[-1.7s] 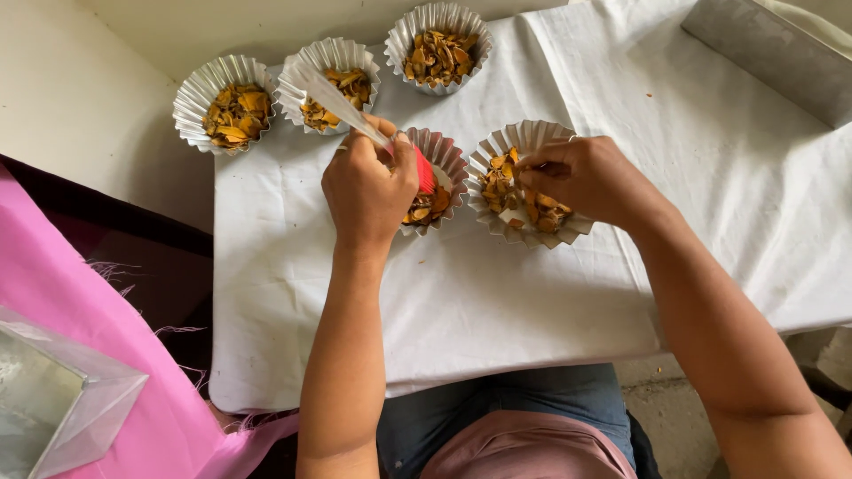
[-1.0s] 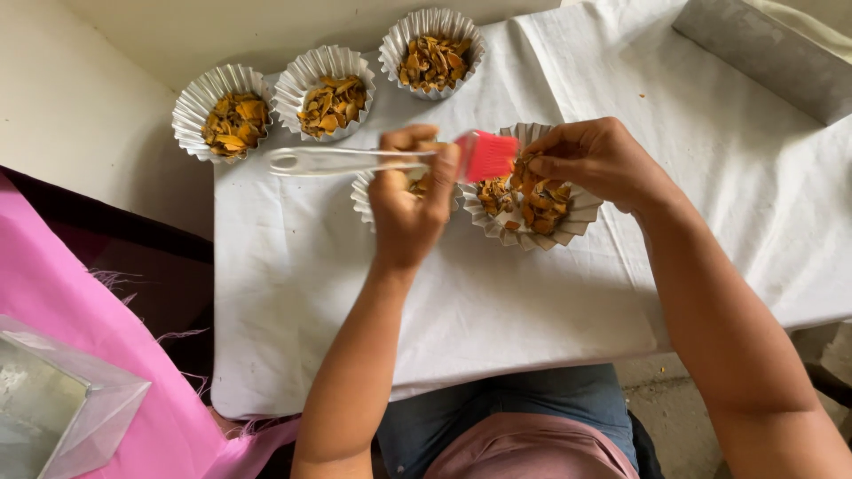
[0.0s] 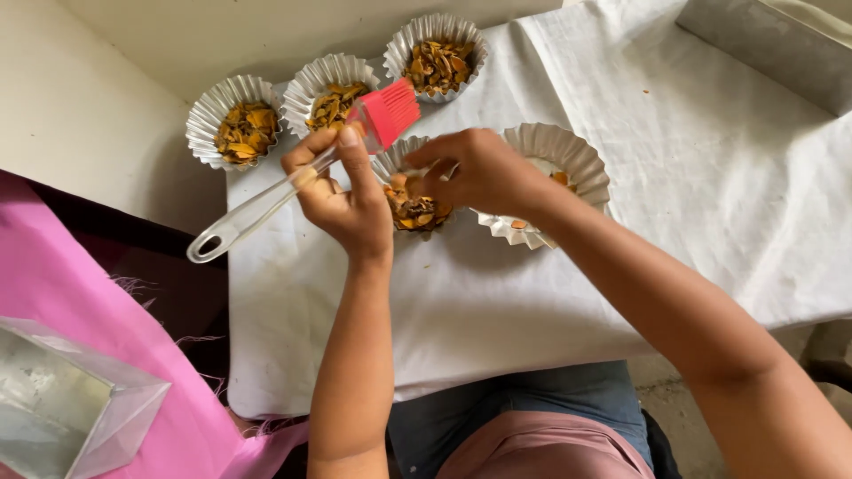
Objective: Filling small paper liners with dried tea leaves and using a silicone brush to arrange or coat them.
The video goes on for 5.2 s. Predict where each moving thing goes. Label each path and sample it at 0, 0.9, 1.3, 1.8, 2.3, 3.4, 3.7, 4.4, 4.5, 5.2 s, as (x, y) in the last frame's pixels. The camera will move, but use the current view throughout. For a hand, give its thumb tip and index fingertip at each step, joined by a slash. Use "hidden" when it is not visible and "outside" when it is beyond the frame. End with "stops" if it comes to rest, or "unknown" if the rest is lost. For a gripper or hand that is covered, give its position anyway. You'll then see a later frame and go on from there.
red silicone brush with clear handle: (309, 170) (360, 175) (411, 172) (329, 178) (332, 171) (407, 187) (363, 188) (287, 175) (288, 174) (295, 173)
left hand: (353, 134)/(336, 137) (403, 140)/(391, 143) (466, 159)/(456, 159) (383, 139)/(372, 143) (380, 134)/(368, 143) (464, 162)/(451, 165) (415, 151)/(407, 157) (323, 139)/(320, 145) (326, 138)/(323, 146) (334, 137)/(330, 144)
right hand: (425, 185)/(415, 163) (504, 198)/(504, 187) (530, 169)/(526, 156) (475, 172)/(474, 150) (512, 201)/(503, 150) (528, 154)/(519, 147) (525, 154)/(516, 145) (457, 173)/(446, 151) (487, 177)/(480, 145) (519, 218)/(528, 186)

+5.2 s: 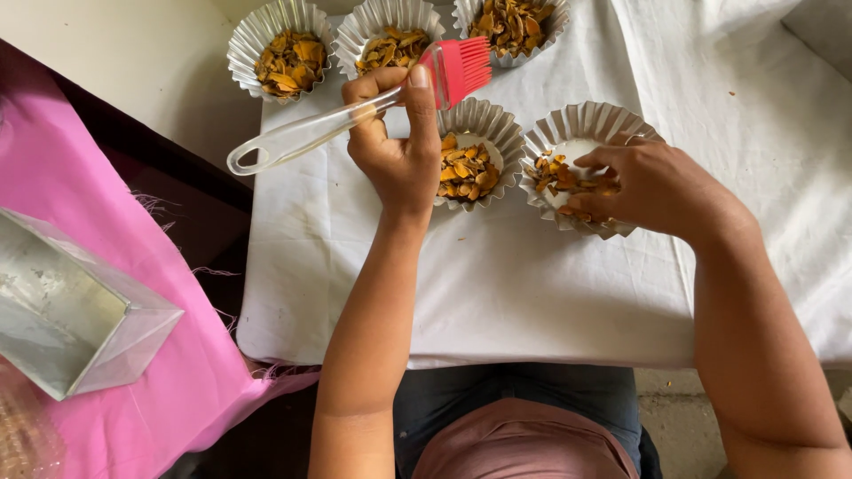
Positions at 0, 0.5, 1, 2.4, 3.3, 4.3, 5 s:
red silicone brush with clear handle: (362, 110) (357, 109) (358, 108) (383, 102) (513, 140) (415, 124) (464, 145)
left hand: (414, 77)/(406, 85) (407, 76)/(401, 82) (410, 76)/(401, 81) (439, 74)/(429, 77) (560, 140)/(547, 144) (466, 86)/(456, 91) (525, 114)/(510, 123)
right hand: (573, 205)/(586, 173) (700, 193)/(730, 150) (813, 286)/(805, 255) (606, 182)/(608, 143) (618, 142)/(595, 120) (565, 198)/(567, 167) (575, 163)/(574, 147)

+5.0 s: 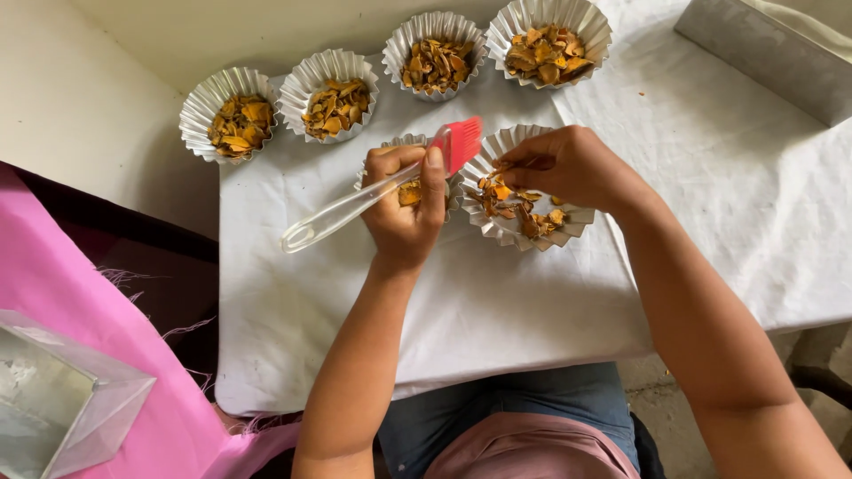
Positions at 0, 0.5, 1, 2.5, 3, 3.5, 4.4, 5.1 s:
red silicone brush with clear handle: (386, 186) (410, 196) (358, 193) (369, 187) (371, 185) (330, 184) (352, 184) (407, 200)
pinch of dried orange leaves: (506, 173) (520, 144) (514, 143) hidden hidden hidden hidden hidden
pinch of dried orange leaves: hidden hidden hidden (513, 177) (521, 153) hidden hidden hidden
pinch of dried orange leaves: hidden hidden hidden hidden hidden hidden (518, 202) (535, 158)
left hand: (434, 152)/(424, 161) (459, 168)/(454, 170) (406, 151)/(395, 155) (421, 160)/(410, 159) (424, 158)/(415, 161) (371, 146)/(364, 152) (398, 147)/(391, 154) (455, 179)/(444, 177)
right hand: (504, 182)/(503, 168) (525, 146)/(518, 138) (518, 141)/(510, 135) (511, 182)/(508, 178) (528, 153)/(524, 150) (446, 182)/(430, 153) (519, 205)/(514, 197) (546, 165)/(536, 160)

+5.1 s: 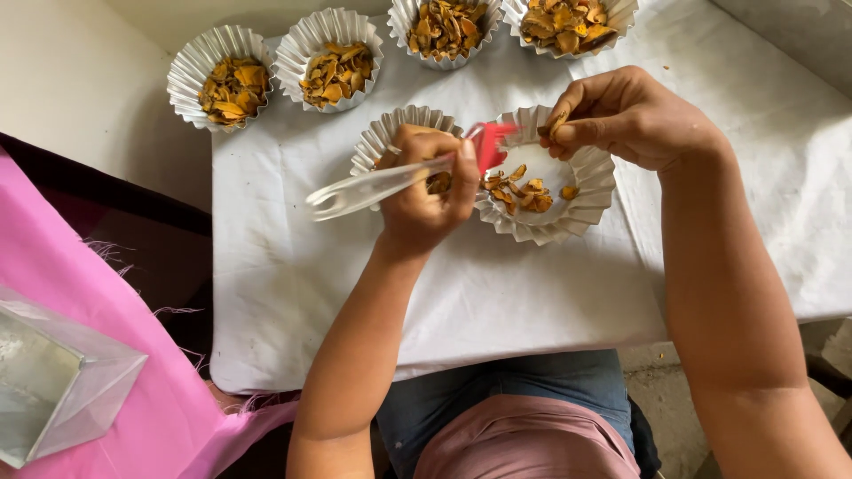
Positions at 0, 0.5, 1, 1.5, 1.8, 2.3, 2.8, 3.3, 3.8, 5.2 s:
red silicone brush with clear handle: (415, 172) (342, 174) (341, 178) (342, 178) (348, 177) (346, 175) (354, 172) (402, 151) (347, 160) (357, 152)
pinch of dried orange leaves: hidden hidden hidden hidden hidden hidden (538, 189) (538, 151) (516, 155) hidden
left hand: (468, 150)/(457, 148) (392, 125)/(379, 134) (398, 129)/(384, 135) (398, 129)/(385, 132) (405, 128)/(391, 136) (405, 128)/(391, 135) (410, 127)/(397, 135) (461, 138)/(453, 135) (405, 119)/(392, 121) (413, 113)/(400, 121)
right hand: (565, 139)/(553, 133) (468, 152)/(461, 136) (504, 190)/(501, 174) (501, 190)/(502, 179) (531, 166)/(544, 164) (546, 167)/(566, 168) (539, 196)/(563, 199) (542, 142)/(532, 143) (518, 149)/(508, 151) (547, 184)/(547, 169)

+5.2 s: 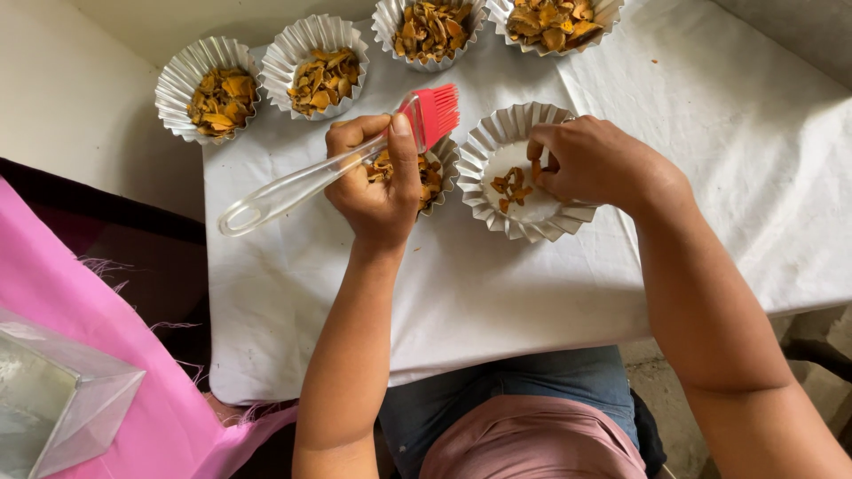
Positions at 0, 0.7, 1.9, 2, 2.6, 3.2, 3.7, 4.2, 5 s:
red silicone brush with clear handle: (343, 161) (420, 170) (303, 164) (304, 162) (304, 166) (314, 162) (323, 163) (430, 177) (291, 172)
pinch of dried orange leaves: (539, 172) (535, 130) hidden hidden hidden hidden hidden hidden hidden
pinch of dried orange leaves: hidden hidden (510, 187) (510, 187) (510, 187) (496, 196) (507, 182) (540, 138) (466, 152)
left hand: (398, 119)/(385, 128) (474, 153)/(464, 154) (345, 123)/(334, 121) (347, 119)/(340, 121) (351, 118)/(341, 122) (361, 117)/(352, 122) (372, 119)/(362, 124) (486, 167)/(480, 166) (331, 128)/(323, 135)
right hand: (540, 182)/(540, 167) (544, 135)/(546, 119) (529, 186)/(541, 168) (540, 200)/(559, 171) (516, 158)/(514, 153) (498, 201)/(502, 197) (512, 182)/(509, 181) (549, 130)/(537, 129) (471, 149)/(465, 147)

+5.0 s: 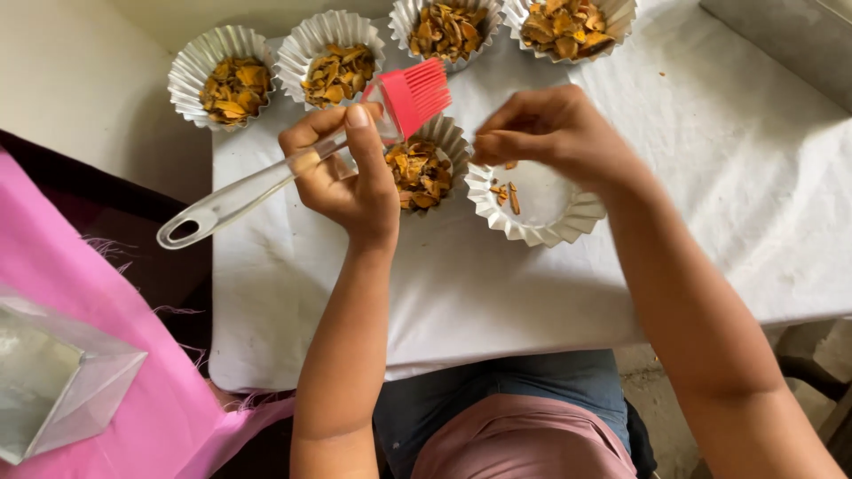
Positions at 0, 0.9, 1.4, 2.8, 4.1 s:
red silicone brush with clear handle: (310, 156) (328, 146) (333, 148) (311, 144) (339, 140)
left hand: (353, 114)/(344, 121) (379, 111)/(371, 117) (386, 109)/(378, 117) (360, 106)/(353, 114) (394, 114)/(382, 119)
right hand: (484, 145)/(478, 144) (498, 199)/(497, 198) (497, 195)/(507, 198) (516, 185)/(508, 165) (517, 162)/(518, 163)

